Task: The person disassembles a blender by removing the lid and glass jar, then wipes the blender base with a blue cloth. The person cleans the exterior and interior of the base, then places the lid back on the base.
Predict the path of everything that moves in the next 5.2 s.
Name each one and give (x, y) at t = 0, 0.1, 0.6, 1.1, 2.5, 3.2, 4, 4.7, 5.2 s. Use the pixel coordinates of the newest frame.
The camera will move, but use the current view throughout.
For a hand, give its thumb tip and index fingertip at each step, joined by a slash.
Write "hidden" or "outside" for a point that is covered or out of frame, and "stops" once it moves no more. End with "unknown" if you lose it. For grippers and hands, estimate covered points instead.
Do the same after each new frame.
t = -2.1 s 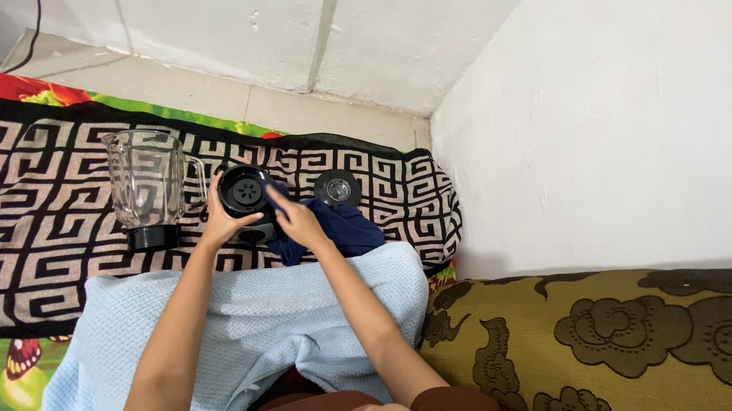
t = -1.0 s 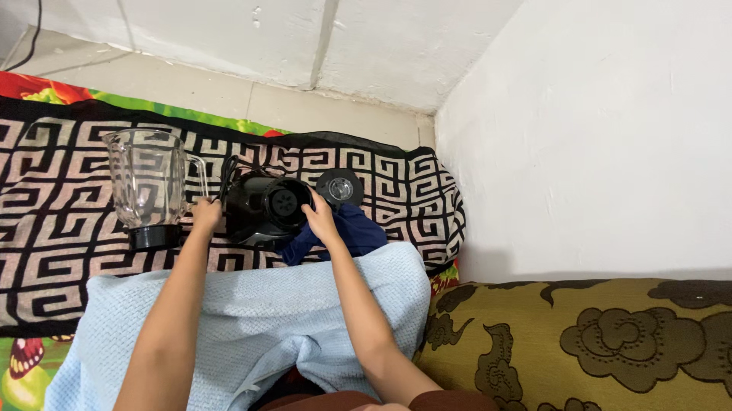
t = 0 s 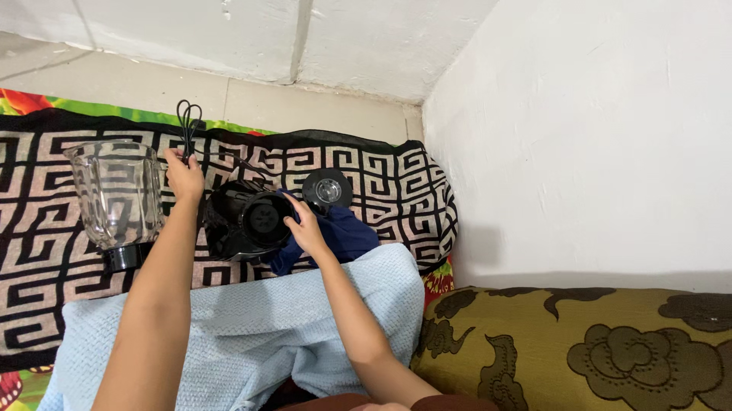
black blender base: (248, 221) (248, 222) (243, 213) (238, 207) (234, 216) (235, 208) stops
dark blue cloth: (334, 237) (334, 238) (328, 235) (321, 233) (315, 231) (320, 230) stops
bundled black power cord: (188, 131) (191, 134) (203, 147) (194, 152) stops
left hand: (195, 156)/(180, 153) (198, 159)/(183, 151) (206, 177)/(190, 141) (209, 169)/(212, 160) (205, 186)/(211, 171) (201, 185)/(209, 171) (210, 193)/(220, 176) (215, 194)/(222, 176) (235, 208)/(218, 178)
right hand: (286, 221)/(284, 194) (283, 220)/(282, 193) (269, 207)/(274, 183) (259, 197)/(267, 177) (227, 183)/(225, 160) (259, 179)/(255, 166) (258, 184)/(252, 175) (265, 204)/(266, 196) (254, 189)/(251, 184)

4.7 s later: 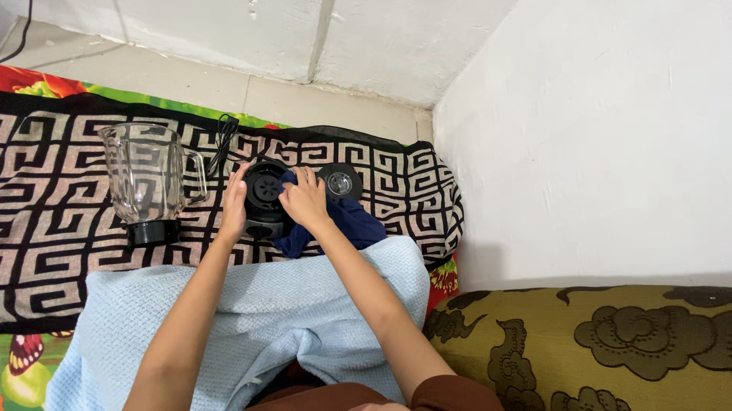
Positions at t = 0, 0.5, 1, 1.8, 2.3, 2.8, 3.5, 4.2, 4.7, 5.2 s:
left hand: (242, 180)/(248, 165) (257, 196)/(244, 166) (256, 195)/(244, 166) (255, 195)/(244, 167) (255, 194)/(245, 167) (256, 195)/(245, 168) (255, 195)/(245, 168) (255, 195)/(244, 167) (255, 194)/(243, 166) (278, 201)/(223, 170)
right hand: (285, 194)/(287, 187) (277, 179)/(274, 173) (280, 189)/(269, 182) (265, 182)/(248, 178) (280, 185)/(277, 178) (278, 184)/(265, 172) (266, 205)/(267, 207) (275, 188)/(273, 177) (279, 199)/(279, 197) (302, 192)/(304, 181)

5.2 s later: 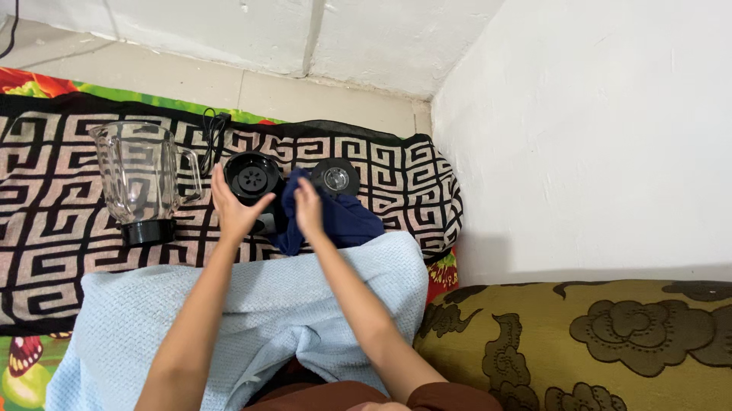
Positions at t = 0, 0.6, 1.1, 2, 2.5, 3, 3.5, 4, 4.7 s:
black blender base: (254, 191) (251, 185) (237, 170) (238, 165) (245, 163) (246, 163) (259, 160) (262, 155) (265, 154)
dark blue cloth: (329, 218) (328, 217) (319, 211) (320, 212) (321, 213) (319, 213) (322, 212) (321, 212) (316, 212)
left hand: (272, 197)/(216, 166) (269, 182)/(205, 163) (252, 157)/(216, 146) (253, 148)/(214, 143) (259, 144)/(212, 145) (216, 153)/(192, 147) (228, 184)/(238, 188) (231, 176)/(241, 179) (233, 178)/(243, 176)
right hand: (297, 187)/(299, 176) (282, 203)/(288, 190) (249, 201)/(263, 173) (249, 204)/(264, 176) (251, 215)/(263, 186) (262, 198)/(269, 164) (274, 193)/(295, 164) (249, 218)/(262, 190) (246, 214)/(241, 187)

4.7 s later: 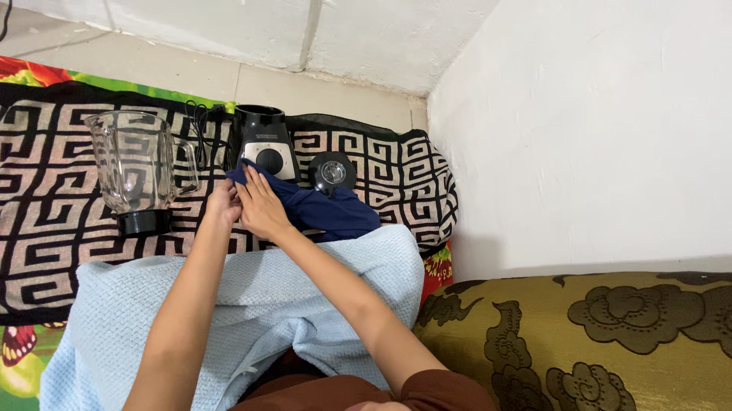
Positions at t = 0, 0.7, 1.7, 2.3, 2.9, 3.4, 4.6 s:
black blender base: (264, 146) (268, 146) (271, 145) (280, 146) (280, 152) (275, 157) (280, 164)
dark blue cloth: (315, 204) (311, 207) (304, 201) (294, 196) (295, 198) (299, 201) (300, 207)
left hand: (231, 170)/(241, 169) (239, 170)/(250, 167) (241, 171)/(254, 167) (249, 167)/(259, 163) (248, 176)/(259, 171) (242, 181)/(256, 176) (246, 192)/(261, 187)
right hand: (245, 206)/(240, 178) (242, 191)/(240, 170) (247, 185)/(238, 168) (250, 158)/(247, 141) (250, 156)/(249, 138) (233, 171)/(241, 156) (240, 189)/(245, 163)

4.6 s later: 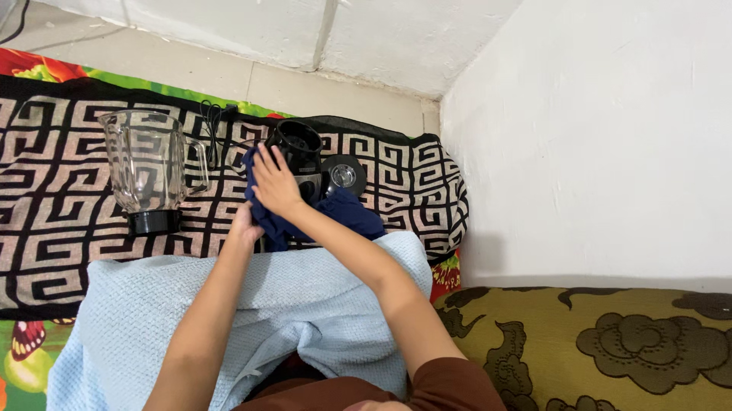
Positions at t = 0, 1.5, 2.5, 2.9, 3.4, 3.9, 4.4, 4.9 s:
black blender base: (293, 166) (284, 160) (269, 176) (270, 175) (264, 165) (248, 158) (248, 158) (241, 158)
left hand: (258, 191)/(273, 187) (252, 182)/(266, 186) (241, 190)/(238, 197) (286, 181)/(238, 163) (281, 161)/(228, 145) (260, 146)/(216, 137) (255, 143)/(221, 136) (244, 140)/(224, 134)
right hand: (253, 189)/(258, 164) (287, 179)/(305, 157) (308, 171)/(306, 163) (311, 176)/(304, 172) (303, 184)/(305, 173) (272, 180)/(282, 157) (281, 188)/(293, 168) (265, 185)/(277, 159)

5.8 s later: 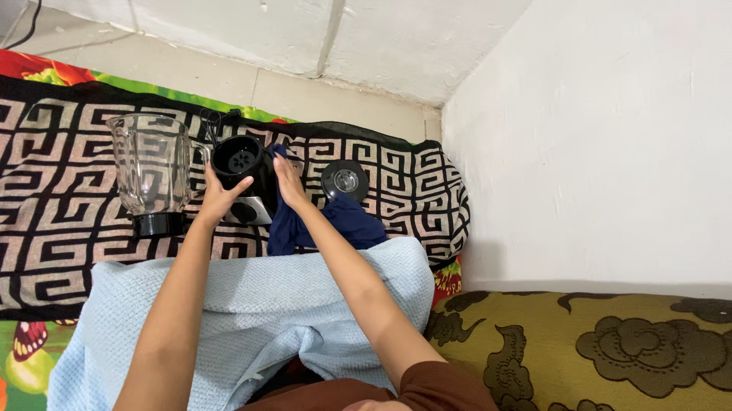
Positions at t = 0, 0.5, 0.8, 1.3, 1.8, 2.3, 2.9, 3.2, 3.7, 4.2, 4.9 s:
black blender base: (244, 179) (246, 181) (248, 182) (248, 183) (251, 183) (252, 186) stops
left hand: (252, 180)/(217, 154) (258, 185)/(219, 156) (260, 186)/(220, 157) (262, 190)/(222, 158) (264, 189)/(223, 157) (269, 194)/(228, 160) stops
right hand: (276, 159)/(276, 152) (273, 158)/(272, 145) (282, 176)/(289, 164) (266, 147)/(265, 137) (275, 175)/(284, 159) (251, 154)/(254, 141) (259, 149)/(259, 141) (282, 158)/(278, 147) (273, 193)/(293, 177) (267, 188)/(276, 167) (276, 192)/(293, 174)

